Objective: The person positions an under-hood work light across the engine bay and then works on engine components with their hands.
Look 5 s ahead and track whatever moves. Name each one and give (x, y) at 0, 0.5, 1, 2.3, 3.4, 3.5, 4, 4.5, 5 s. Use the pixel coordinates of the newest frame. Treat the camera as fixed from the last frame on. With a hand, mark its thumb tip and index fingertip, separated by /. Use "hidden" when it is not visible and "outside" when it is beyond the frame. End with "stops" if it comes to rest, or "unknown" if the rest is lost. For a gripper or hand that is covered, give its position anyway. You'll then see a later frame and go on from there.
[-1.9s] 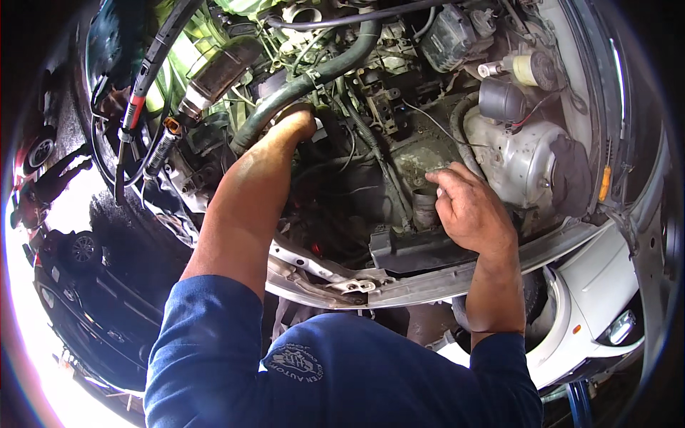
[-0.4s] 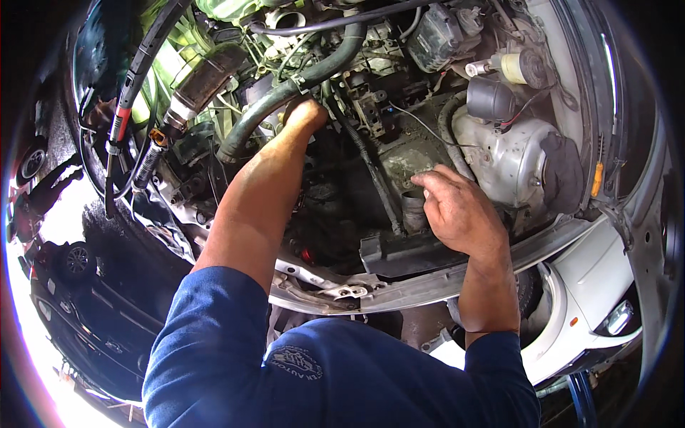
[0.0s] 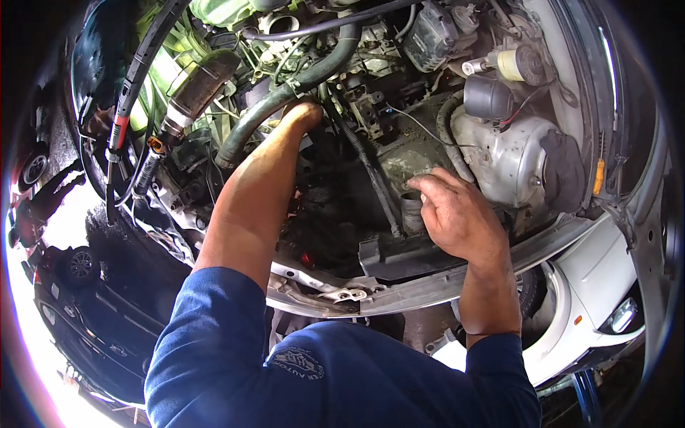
left hand: (320, 113)/(318, 113) (317, 111)/(315, 109) (322, 117)/(321, 119) (323, 121)/(325, 123) (337, 119)/(339, 121) stops
right hand: (430, 198)/(420, 182) (430, 195)/(420, 180) (428, 193)/(417, 179) (323, 134)/(322, 129) (342, 133)/(339, 129) stops

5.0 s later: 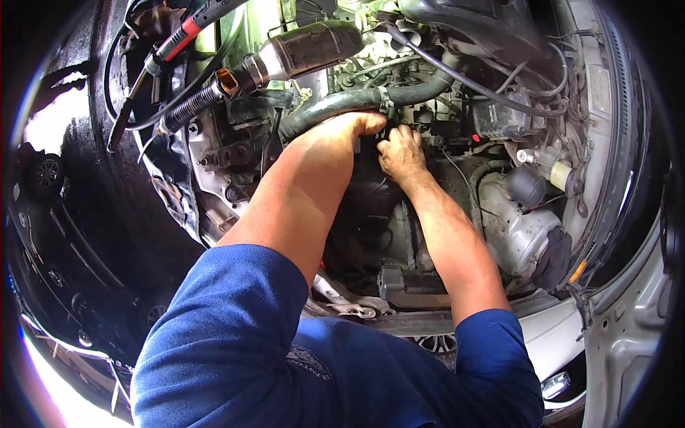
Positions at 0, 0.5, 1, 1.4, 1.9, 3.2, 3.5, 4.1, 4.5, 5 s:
left hand: (372, 128)/(371, 133) (374, 126)/(373, 132) (371, 123)/(370, 131) (356, 124)/(352, 126) (360, 123)/(357, 125) (378, 141)/(385, 140) (383, 139)/(388, 138) (357, 137)/(362, 139) (373, 140)/(379, 140) (366, 142)/(361, 141)
right hand: (383, 150)/(383, 148) (382, 151)/(380, 147) (380, 152)/(380, 146) (383, 152)/(383, 143) (386, 153)/(384, 147) (384, 143)/(382, 133) (388, 145)/(383, 132) (365, 144)/(360, 135) (386, 149)/(379, 138) (387, 150)/(377, 140)

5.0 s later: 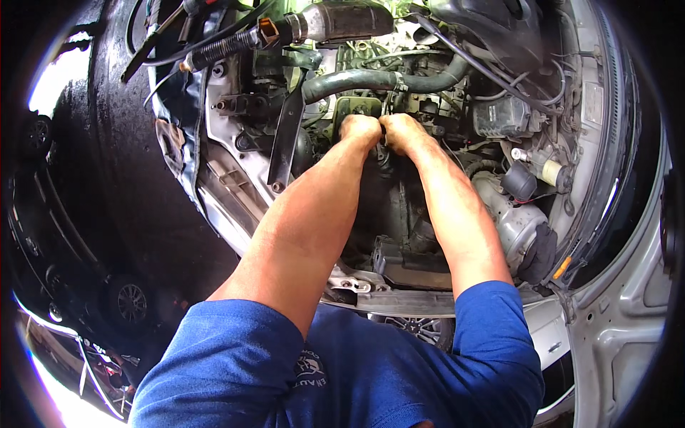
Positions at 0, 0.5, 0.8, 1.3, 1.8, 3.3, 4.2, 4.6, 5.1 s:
left hand: (374, 127)/(368, 126) (360, 140)/(360, 137) stops

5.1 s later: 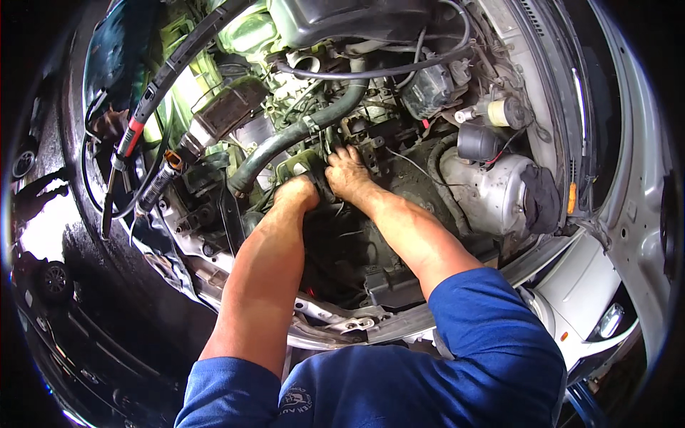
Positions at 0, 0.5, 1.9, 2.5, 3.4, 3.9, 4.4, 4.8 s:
small dark metal bolt: hidden hidden hidden hidden (538, 75) (448, 139) (344, 215) (422, 197)
left hand: (309, 197)/(307, 191) (325, 198)/(323, 193) (207, 206)/(199, 196) (212, 203)/(204, 191) (213, 197)/(204, 184) (271, 255)/(300, 257) (292, 230)/(287, 225) (298, 176)/(289, 167)
right hand: (331, 174)/(331, 170) (335, 172)/(335, 166) (545, 35)/(541, 20) (550, 46)/(546, 39) (555, 76)/(551, 69) (296, 304)/(288, 301) (357, 221)/(351, 212) (413, 196)/(410, 189)

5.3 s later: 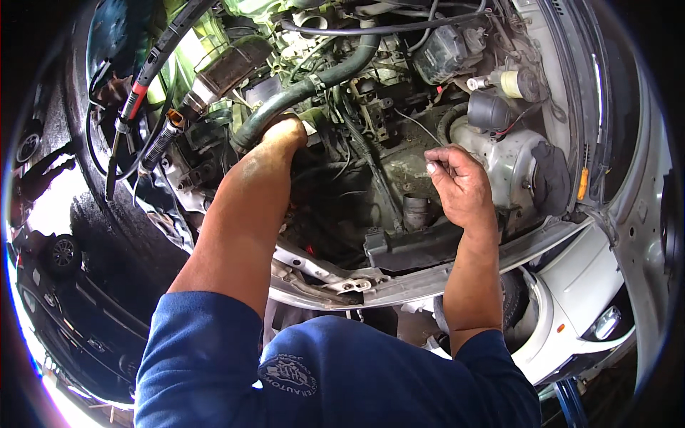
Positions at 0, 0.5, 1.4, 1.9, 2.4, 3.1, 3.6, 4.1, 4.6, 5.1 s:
small dark metal bolt: (439, 164) (442, 167) (307, 151) hidden hidden hidden hidden hidden hidden hidden
left hand: (303, 132)/(295, 126) (303, 130)/(299, 125) (184, 166)/(174, 162) (182, 163)/(175, 160) (181, 165)/(174, 163) stops
right hand: (433, 163)/(432, 155) (432, 165)/(431, 155) (323, 153)/(316, 143) (301, 148)/(294, 144) (297, 150)/(293, 144) (297, 156)/(293, 148) (297, 154)/(294, 149) (301, 154)/(296, 148) (297, 156)/(292, 150) (296, 156)/(290, 150)

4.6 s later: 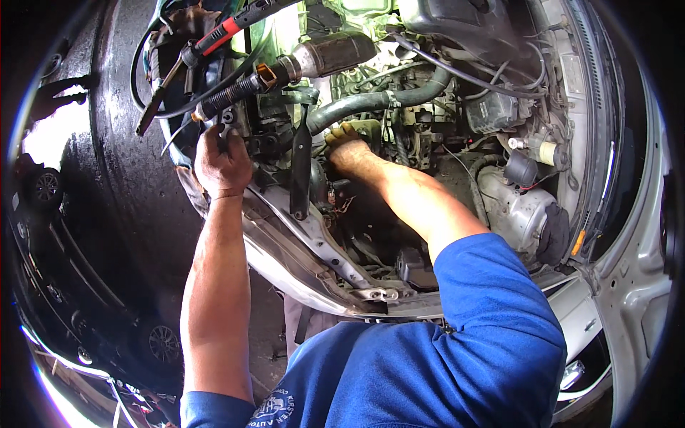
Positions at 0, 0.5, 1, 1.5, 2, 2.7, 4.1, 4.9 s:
left hand: (231, 131)/(221, 125) (231, 130)/(221, 125) (233, 128)/(223, 123) (230, 130)/(218, 125) (221, 133)/(211, 129) (227, 130)/(216, 125) (234, 125)/(221, 121) (418, 111)/(427, 134)
right hand: (333, 160)/(328, 153) (333, 160)/(327, 152) (333, 156)/(328, 148) (330, 160)/(324, 151) (324, 162)/(318, 153) (330, 160)/(328, 152) (350, 153)/(341, 147) (397, 165)/(399, 150)

